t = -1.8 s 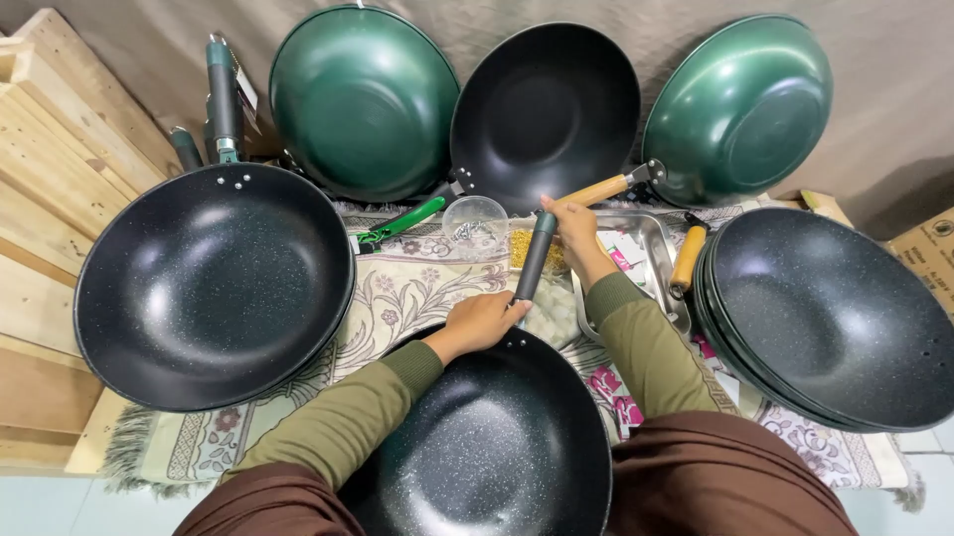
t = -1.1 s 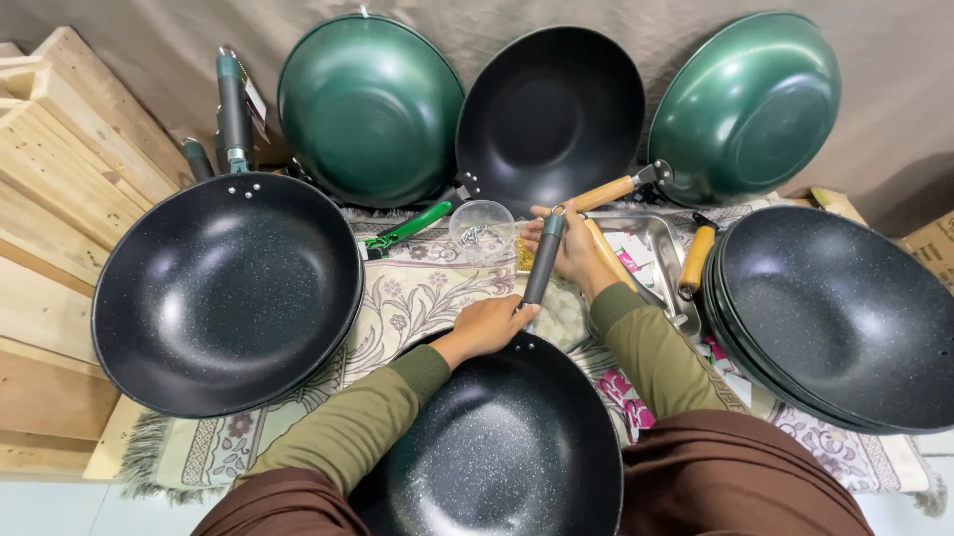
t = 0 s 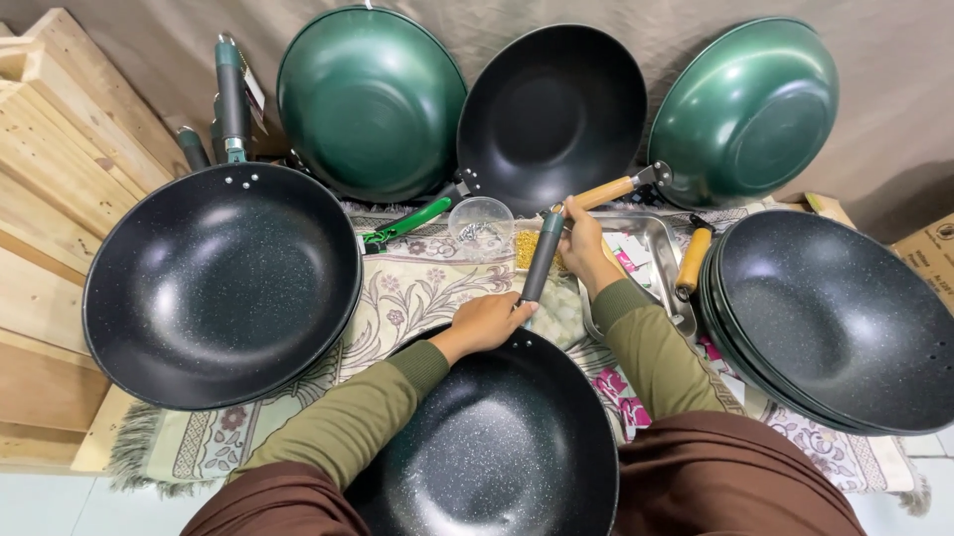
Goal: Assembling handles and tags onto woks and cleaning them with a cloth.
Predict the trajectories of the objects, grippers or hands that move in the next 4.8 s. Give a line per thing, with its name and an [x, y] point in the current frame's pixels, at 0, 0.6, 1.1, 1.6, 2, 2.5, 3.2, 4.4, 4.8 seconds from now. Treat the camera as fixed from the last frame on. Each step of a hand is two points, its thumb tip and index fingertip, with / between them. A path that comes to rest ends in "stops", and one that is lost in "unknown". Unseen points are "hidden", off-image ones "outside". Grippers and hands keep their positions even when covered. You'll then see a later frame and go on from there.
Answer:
right hand: [571, 194]/[564, 213] [552, 200]/[555, 210] [561, 196]/[556, 211] [545, 197]/[562, 201] [543, 205]/[559, 209] [565, 197]/[544, 205] [555, 194]/[564, 207] [564, 189]/[550, 208] [563, 188]/[534, 211]

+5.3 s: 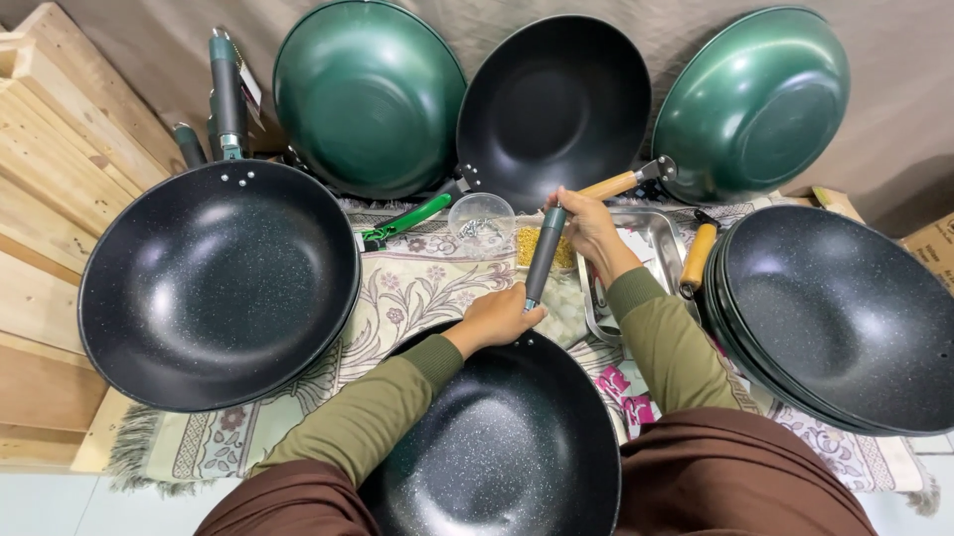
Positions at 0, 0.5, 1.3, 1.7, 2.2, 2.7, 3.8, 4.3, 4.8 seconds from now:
black speckled wok with grey-green handle: [486, 439] [488, 441] [488, 443] [463, 424] [443, 420] [439, 423] [460, 407] stops
thin gold tag string: hidden hidden hidden hidden hidden hidden [537, 251] [535, 243] [543, 221]
left hand: [549, 309]/[521, 309] [547, 311]/[519, 310] [547, 308]/[519, 307] [550, 310]/[524, 299] [562, 316]/[536, 306] [567, 311]/[537, 313] [531, 264]/[533, 260] [534, 268]/[530, 264] [542, 236]/[538, 220]
right hand: [556, 186]/[551, 194] [557, 185]/[542, 205] [544, 186]/[552, 201] [572, 190]/[583, 208] [589, 220]/[598, 226] [602, 226]/[605, 225] [554, 231]/[557, 234] [544, 249]/[550, 249] [542, 219]/[545, 218]

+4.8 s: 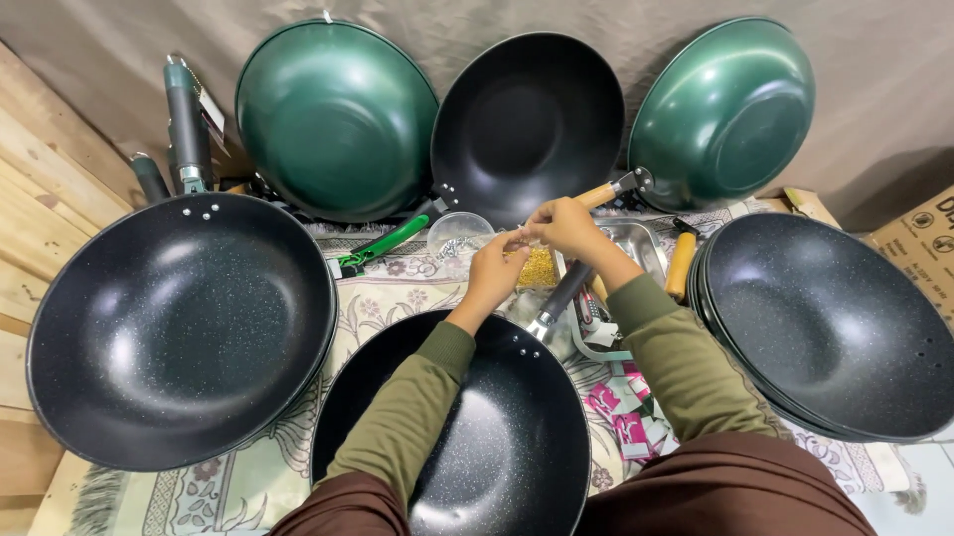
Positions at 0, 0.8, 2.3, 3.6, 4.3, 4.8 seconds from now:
thin gold tag string: [526, 234] [529, 231] [589, 272] [609, 238] hidden hidden
left hand: [527, 249]/[521, 233] [525, 244]/[530, 243] [580, 273]/[584, 281] [613, 249]/[617, 253] [631, 239]/[618, 229] [575, 238]/[575, 233]
right hand: [525, 232]/[528, 231] [539, 216]/[536, 216] [606, 271]/[590, 247] [611, 226]/[608, 236] [616, 241]/[617, 249] [615, 198]/[624, 203]

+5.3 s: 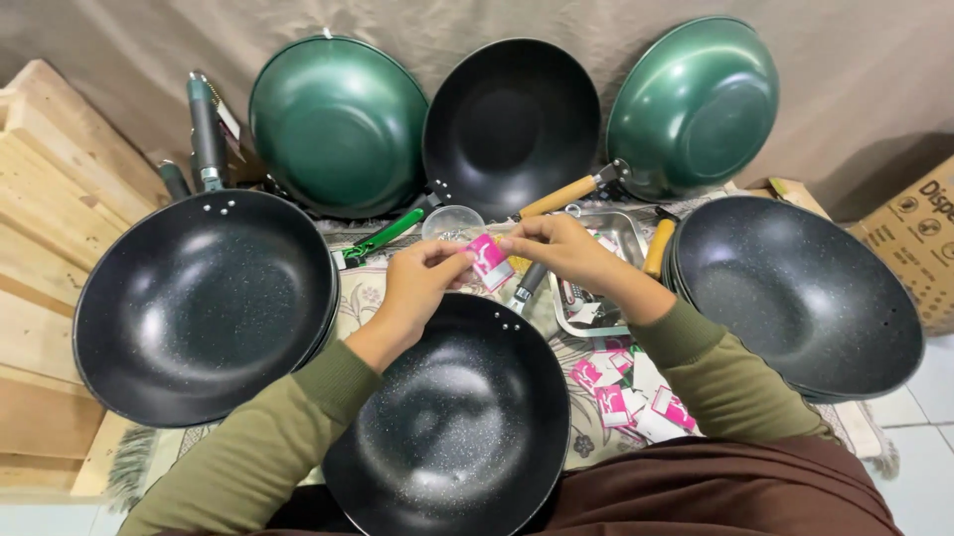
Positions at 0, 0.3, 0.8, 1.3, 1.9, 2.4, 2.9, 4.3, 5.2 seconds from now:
pink and white paper tag: [489, 261] [482, 306] [491, 324] [490, 319] [491, 316] [490, 315] [489, 315] [462, 304] [448, 298]
thin gold tag string: [495, 243] [483, 276] [473, 292] [472, 289] [472, 287] [470, 287] [468, 290] [454, 284] [444, 285]
left hand: [477, 256]/[472, 250] [464, 299]/[463, 289] [474, 313]/[475, 303] [474, 306]/[475, 297] [472, 307]/[474, 294] [470, 308]/[474, 295] [468, 303]/[470, 294] [453, 287]/[445, 281] [419, 278]/[409, 278]
right hand: [500, 249]/[499, 256] [501, 274]/[484, 274] [481, 287]/[473, 287] [478, 281]/[474, 279] [473, 278]/[471, 277] [474, 278]/[470, 277] [472, 285]/[472, 284] [466, 300]/[457, 278] [474, 298]/[467, 287]

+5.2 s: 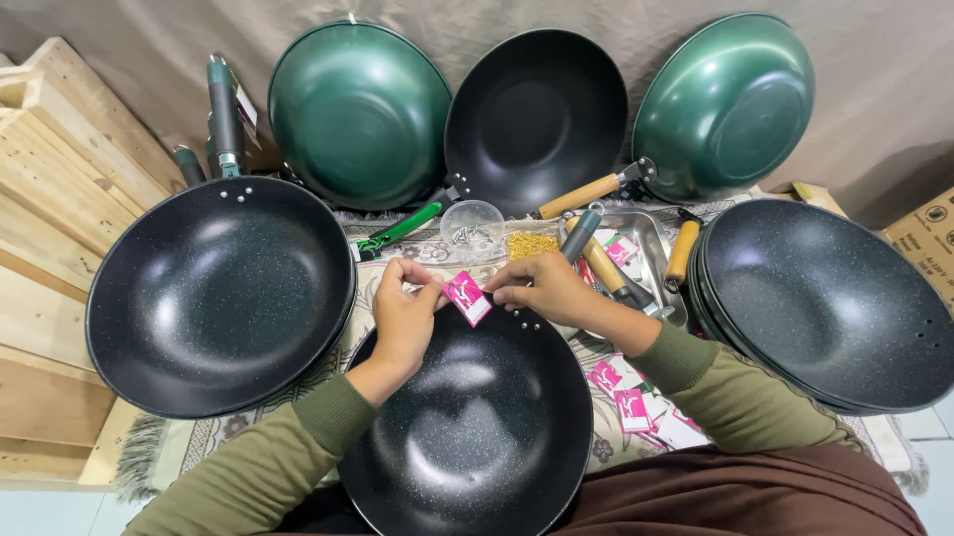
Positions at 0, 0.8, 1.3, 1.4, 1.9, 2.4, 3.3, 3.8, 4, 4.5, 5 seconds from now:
black speckled wok with grey-green handle: [465, 426] [465, 426] [465, 426] [465, 426] [465, 426] [465, 426] [444, 423] [441, 423] stops
pink and white paper tag: [468, 298] [478, 283] [493, 302] [490, 291] [554, 250] [583, 245] [578, 255] [577, 252] [576, 253] hidden hidden
thin gold tag string: [464, 284] [479, 279] [490, 279] [500, 265] [561, 219] [591, 213] [567, 228] [568, 224] [572, 226] [577, 230] hidden
left hand: [439, 277]/[429, 276] [467, 283]/[458, 277] [493, 266]/[475, 256] [508, 252]/[488, 245] [566, 211]/[544, 212] [594, 200]/[573, 199] [551, 280]/[528, 265] [564, 227]/[563, 220] [567, 227]/[572, 225] [581, 249]/[574, 215] [574, 245]/[578, 221]
right hand: [494, 299]/[487, 288] [494, 286]/[492, 268] [496, 287]/[494, 272] [504, 274]/[502, 261] [565, 229]/[564, 221] [591, 220]/[592, 212] [566, 240]/[566, 236] [562, 231]/[561, 224] [563, 232]/[560, 223] [570, 233]/[567, 226] [570, 231]/[569, 228]

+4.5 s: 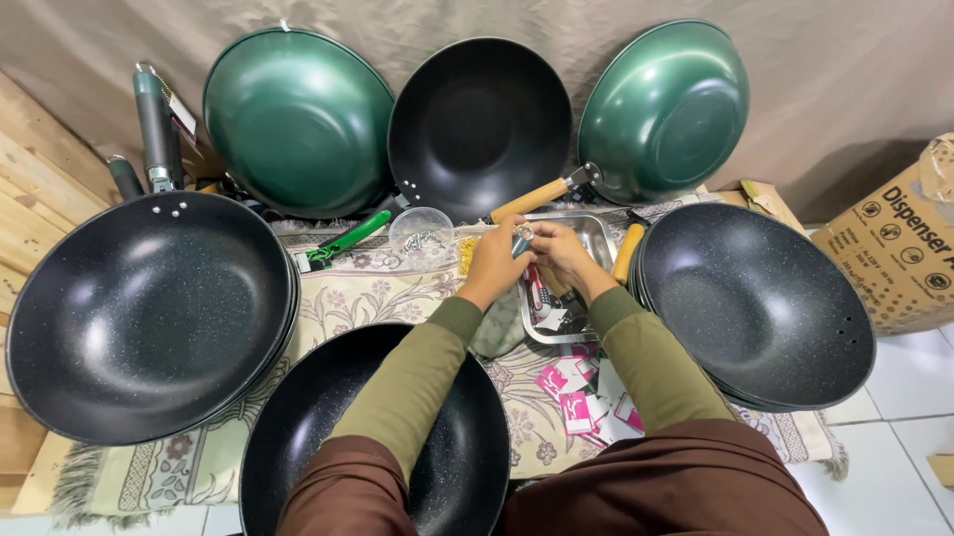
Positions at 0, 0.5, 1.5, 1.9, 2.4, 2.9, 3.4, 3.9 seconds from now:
left hand: [530, 256]/[522, 221] [524, 251]/[527, 227] [525, 239]/[520, 236] [526, 237]/[521, 236] [531, 234]/[522, 235] [520, 222]/[521, 225] stops
right hand: [522, 237]/[519, 230] [522, 236]/[521, 232] [523, 237]/[522, 232] [525, 236]/[523, 230] [531, 236]/[528, 229] [540, 237]/[542, 236] [527, 234]/[534, 233] [522, 228]/[526, 223]

